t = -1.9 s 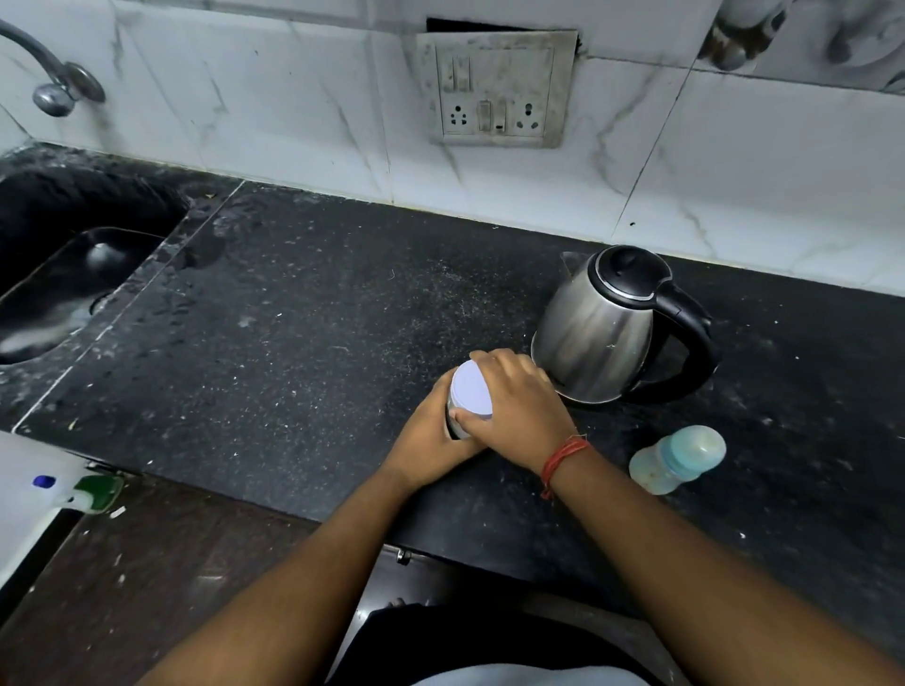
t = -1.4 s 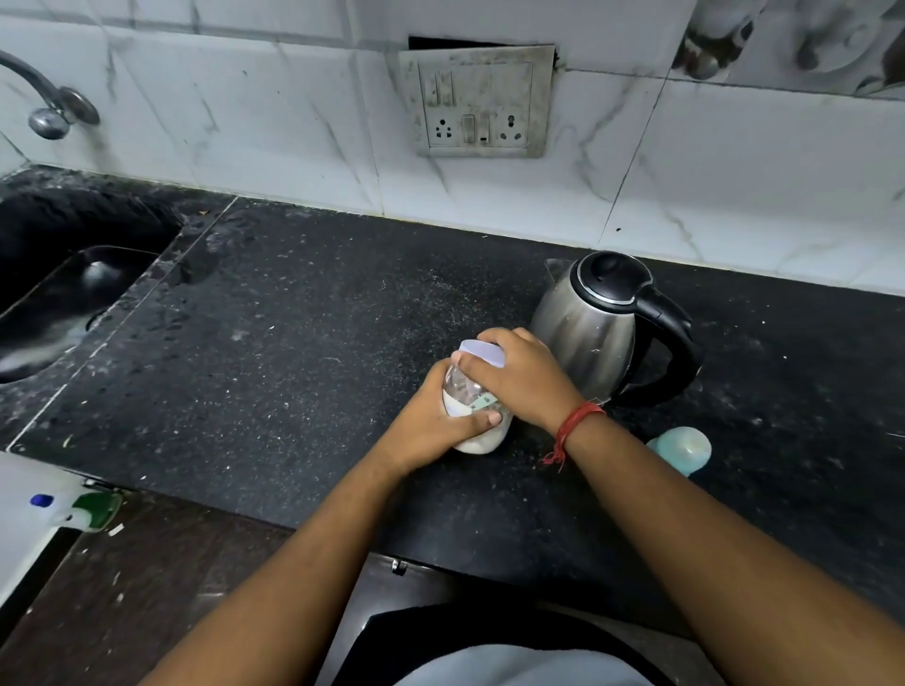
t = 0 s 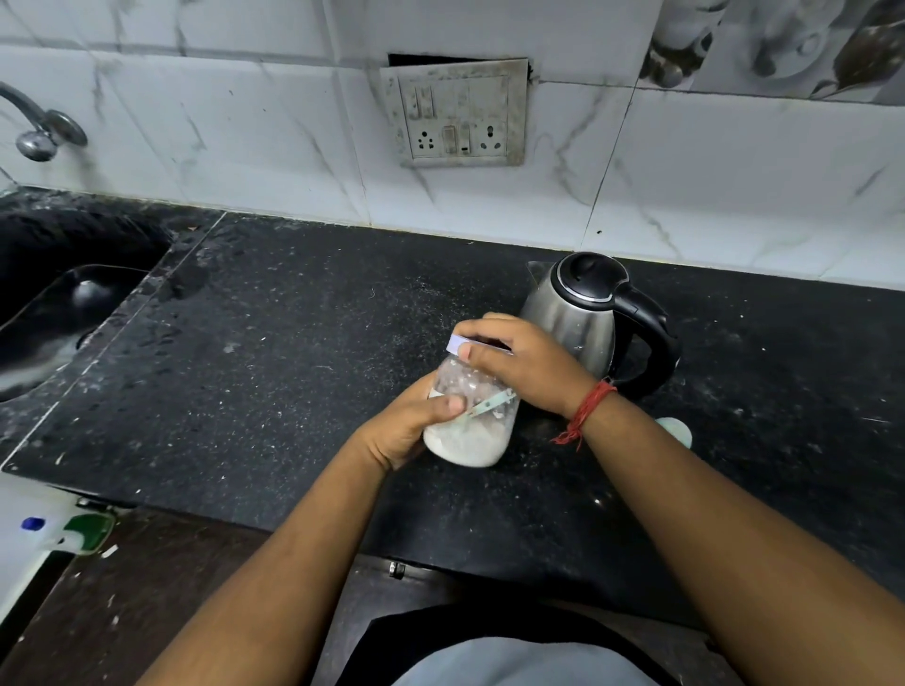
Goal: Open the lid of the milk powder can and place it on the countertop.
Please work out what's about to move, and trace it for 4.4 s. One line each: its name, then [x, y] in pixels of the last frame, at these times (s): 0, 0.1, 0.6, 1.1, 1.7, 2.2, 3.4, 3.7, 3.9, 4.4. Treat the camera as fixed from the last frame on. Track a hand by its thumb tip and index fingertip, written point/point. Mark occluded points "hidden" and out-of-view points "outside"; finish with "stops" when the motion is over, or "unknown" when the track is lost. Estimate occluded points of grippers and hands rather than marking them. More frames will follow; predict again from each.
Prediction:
clear milk powder jar: [471, 413] [469, 407] [478, 393] [476, 400] [481, 414] [486, 388] [446, 372] [425, 387] [424, 395] [421, 401]
round lavender lid: [471, 347] [467, 340] [488, 347] [489, 358] [492, 355] [498, 335] [515, 315] [495, 397] [497, 419] [498, 427]
mint green measuring spoon: [489, 405] [490, 402] [470, 383] [473, 390] [495, 401] [487, 377] [452, 354] [428, 375] [427, 383] [425, 388]
left hand: [489, 405]/[497, 385] [478, 399]/[494, 381] [492, 416]/[473, 350] [495, 420]/[475, 360] [492, 418]/[489, 373] [506, 404]/[484, 349] [473, 409]/[431, 343] [450, 425]/[413, 366] [444, 436]/[412, 375] [436, 423]/[384, 370]
right hand: [458, 349]/[447, 341] [458, 340]/[442, 329] [464, 363]/[477, 333] [469, 346]/[472, 308] [487, 379]/[462, 328] [479, 351]/[477, 315] [493, 331]/[505, 292] [478, 423]/[493, 365] [482, 445]/[496, 387] [474, 449]/[492, 392]

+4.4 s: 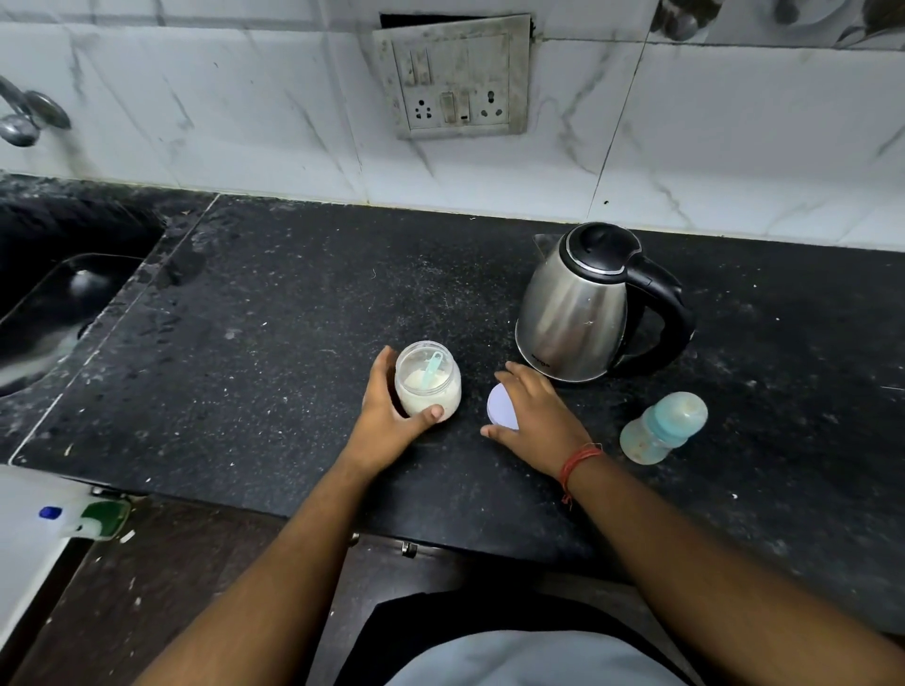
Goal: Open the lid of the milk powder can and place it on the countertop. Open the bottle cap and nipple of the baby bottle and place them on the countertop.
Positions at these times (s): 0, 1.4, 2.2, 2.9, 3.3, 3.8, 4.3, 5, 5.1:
clear baby bottle: [648, 438] [695, 462] [618, 420] [557, 428] [561, 442] [541, 411] [575, 412] [601, 407] [600, 405]
translucent bottle cap: [683, 413] [697, 417] [651, 372] [603, 381] [630, 381] [663, 397] [703, 438] [811, 456] [811, 456]
nipple with blue ring: [670, 423] [666, 425] [598, 380] [563, 399] [571, 400] [533, 365] [563, 380] [600, 369] [601, 364]
left hand: [444, 404]/[389, 351] [665, 447]/[649, 388] [615, 421]/[598, 381] [580, 436]/[565, 399] [584, 440]/[576, 417] [554, 404]/[540, 367] [587, 420]/[572, 374] [607, 412]/[591, 367] [608, 408]/[588, 370]
right hand: [483, 429]/[500, 371] [667, 435]/[684, 386] [604, 380]/[614, 354] [548, 369]/[568, 386] [566, 371]/[572, 381] [603, 389]/[623, 369] [652, 441]/[678, 419] [581, 378]/[597, 364] [575, 370]/[594, 361]

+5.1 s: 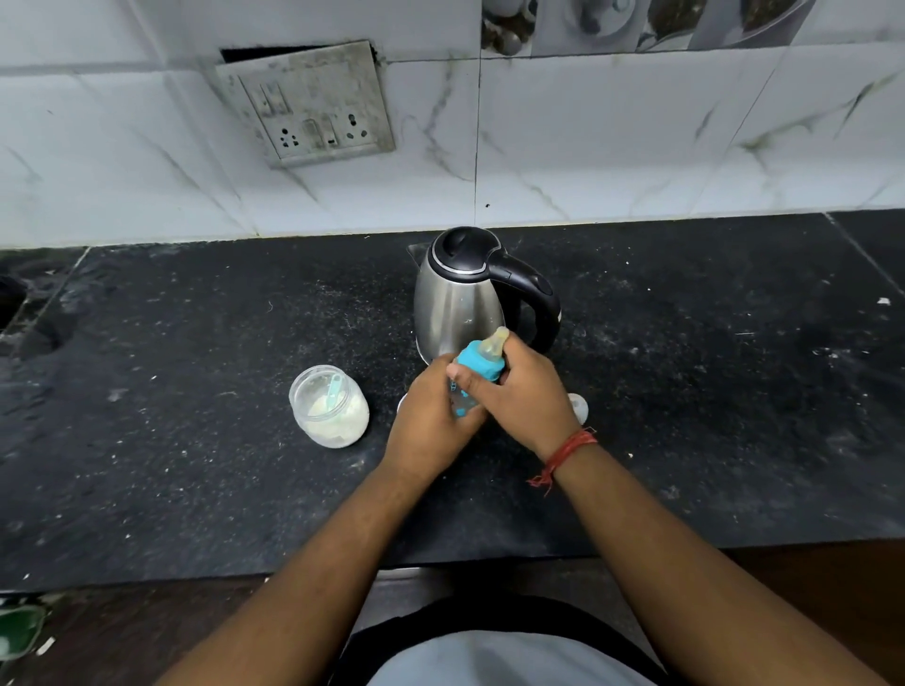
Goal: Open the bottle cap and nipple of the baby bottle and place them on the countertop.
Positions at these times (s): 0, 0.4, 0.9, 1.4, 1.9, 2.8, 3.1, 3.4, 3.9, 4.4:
clear baby bottle: [464, 397] [469, 387] [469, 397] [467, 379] [462, 381] [461, 376] [460, 381] [461, 378] [483, 382] [500, 401]
nipple with blue ring: [482, 358] [488, 342] [481, 341] [481, 334] [478, 342] [481, 337] [480, 339] [511, 318] [563, 347] [610, 383]
left hand: [491, 398]/[472, 365] [490, 396]/[478, 357] [495, 402]/[498, 372] [493, 388]/[485, 354] [488, 391]/[477, 359] [483, 383]/[466, 353] [487, 396]/[477, 361] [483, 404]/[475, 362] [504, 409]/[495, 358] [509, 425]/[505, 383]
right hand: [450, 368]/[474, 356] [456, 349]/[474, 352] [467, 352]/[464, 339] [463, 346]/[466, 336] [468, 355]/[475, 336] [456, 353]/[470, 331] [467, 361]/[468, 328] [499, 347]/[499, 311] [541, 364]/[555, 331] [591, 400]/[611, 367]

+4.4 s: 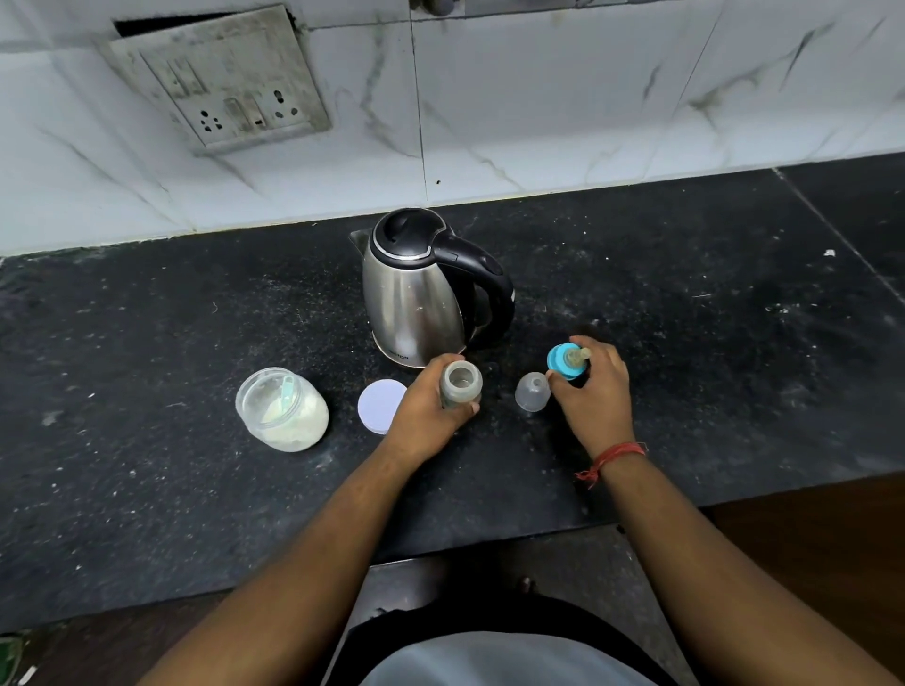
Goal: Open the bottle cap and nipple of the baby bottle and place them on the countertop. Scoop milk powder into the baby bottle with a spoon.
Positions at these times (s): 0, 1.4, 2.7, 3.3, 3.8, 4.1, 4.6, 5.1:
clear milk powder jar: [283, 410] [283, 410] [271, 413] [309, 394] [366, 380] [360, 370] [350, 366] [347, 363]
nipple with blue ring: [568, 359] hidden [570, 383] stops
mint green measuring spoon: [287, 393] [287, 393] [272, 402] [329, 390] [379, 380] [367, 362] stops
left hand: [471, 410]/[464, 368] [438, 387]/[405, 332] [303, 442]/[265, 385] [337, 421]/[288, 359] [398, 408]/[344, 345] [391, 397]/[333, 339] [381, 395]/[321, 334] [379, 392]/[317, 333]
right hand: [552, 377]/[569, 342] [509, 337]/[523, 284] [304, 439]/[279, 393] [308, 396]/[293, 373] [384, 379]/[384, 369] [374, 355]/[379, 349] [357, 358]/[362, 352] [358, 355]/[357, 354]

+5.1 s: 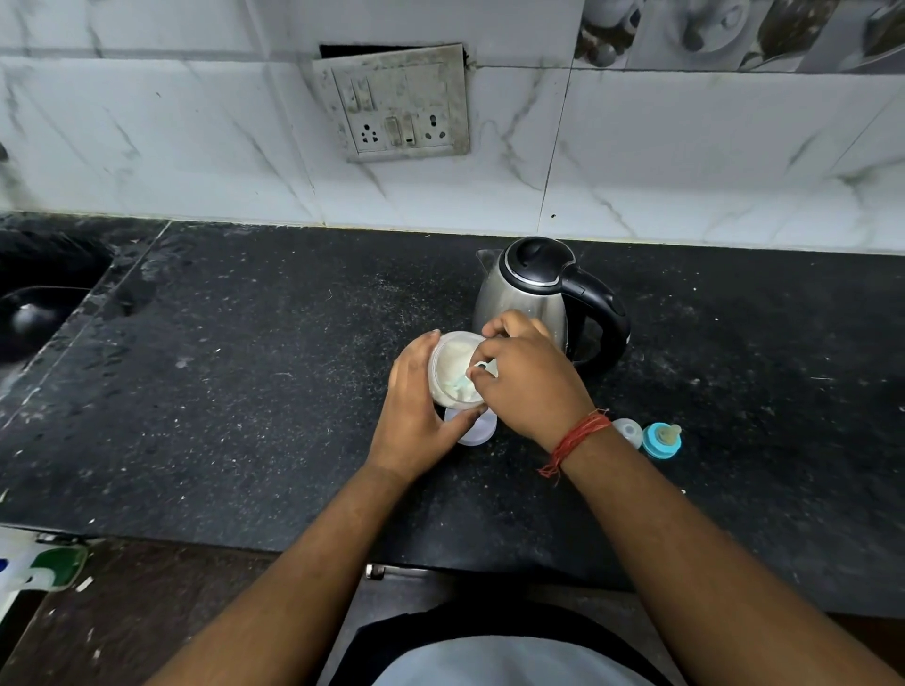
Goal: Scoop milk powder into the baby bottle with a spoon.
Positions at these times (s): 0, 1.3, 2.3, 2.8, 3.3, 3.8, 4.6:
clear milk powder jar: [457, 371] [394, 373] [381, 383] stops
clear baby bottle: [561, 414] [561, 414] [561, 414] [561, 414] [561, 414] [552, 411] [506, 397]
mint green measuring spoon: [474, 373] [442, 354] [435, 350] [540, 349] [621, 376] [605, 384] [533, 390]
left hand: [481, 404]/[435, 337] [421, 398]/[377, 349] [374, 356]/[331, 310] [512, 385]/[472, 322] [593, 429]/[553, 368] [577, 427]/[560, 393] [530, 417]/[514, 379]
right hand: [474, 365]/[470, 364] [468, 356]/[466, 363] [461, 357]/[457, 359] [565, 360]/[562, 360] [645, 387]/[640, 387] [635, 388]/[627, 392] [539, 389]/[545, 393]

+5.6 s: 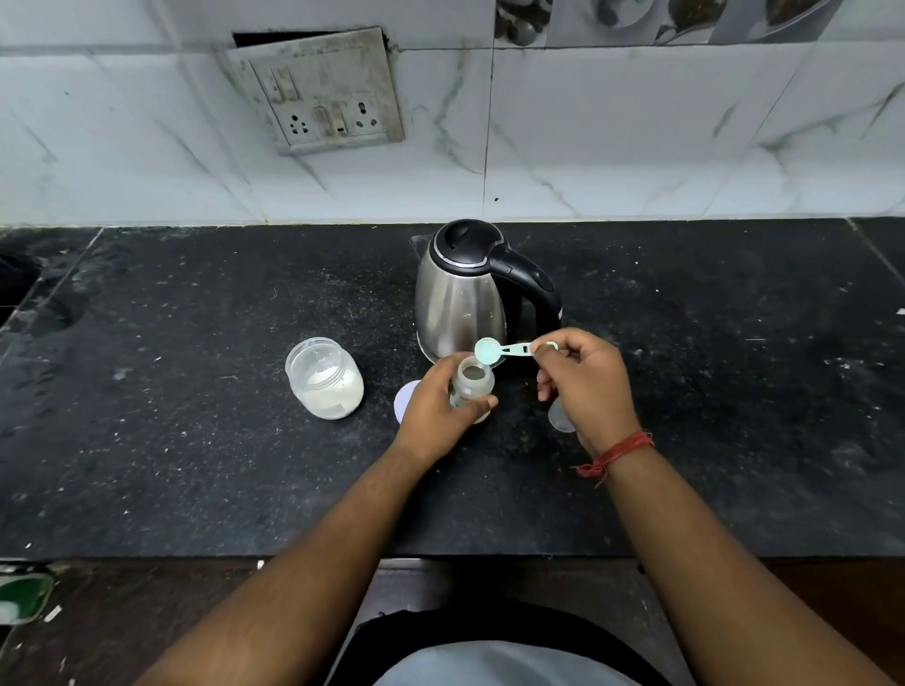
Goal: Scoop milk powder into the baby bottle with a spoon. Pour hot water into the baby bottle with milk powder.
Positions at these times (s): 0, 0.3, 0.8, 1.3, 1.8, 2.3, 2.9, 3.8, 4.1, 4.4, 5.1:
clear baby bottle: [472, 385] [490, 392] [489, 392] [490, 393] [491, 393] [491, 393] [491, 393] [491, 393] [491, 393] [490, 390] [441, 363]
mint green measuring spoon: [506, 349] [521, 359] [505, 352] [381, 324] [303, 350] [316, 370] [331, 383] stops
left hand: [494, 401]/[481, 365] [510, 409]/[496, 375] [500, 407]/[477, 356] [345, 358]/[335, 332] [239, 365]/[237, 339] [250, 364]/[251, 333] [284, 357]/[273, 318] [499, 386]/[466, 337] [518, 400]/[481, 356] [516, 402]/[497, 375] [469, 371]/[448, 343]
right hand: [541, 349]/[531, 353] [552, 362]/[541, 365] [537, 359]/[526, 358] [414, 328]/[401, 328] [319, 346]/[316, 344] [328, 353]/[319, 348] [338, 339]/[333, 332] [551, 343]/[546, 324] [555, 326]/[575, 298] [530, 320]/[538, 303] [510, 317]/[528, 318]

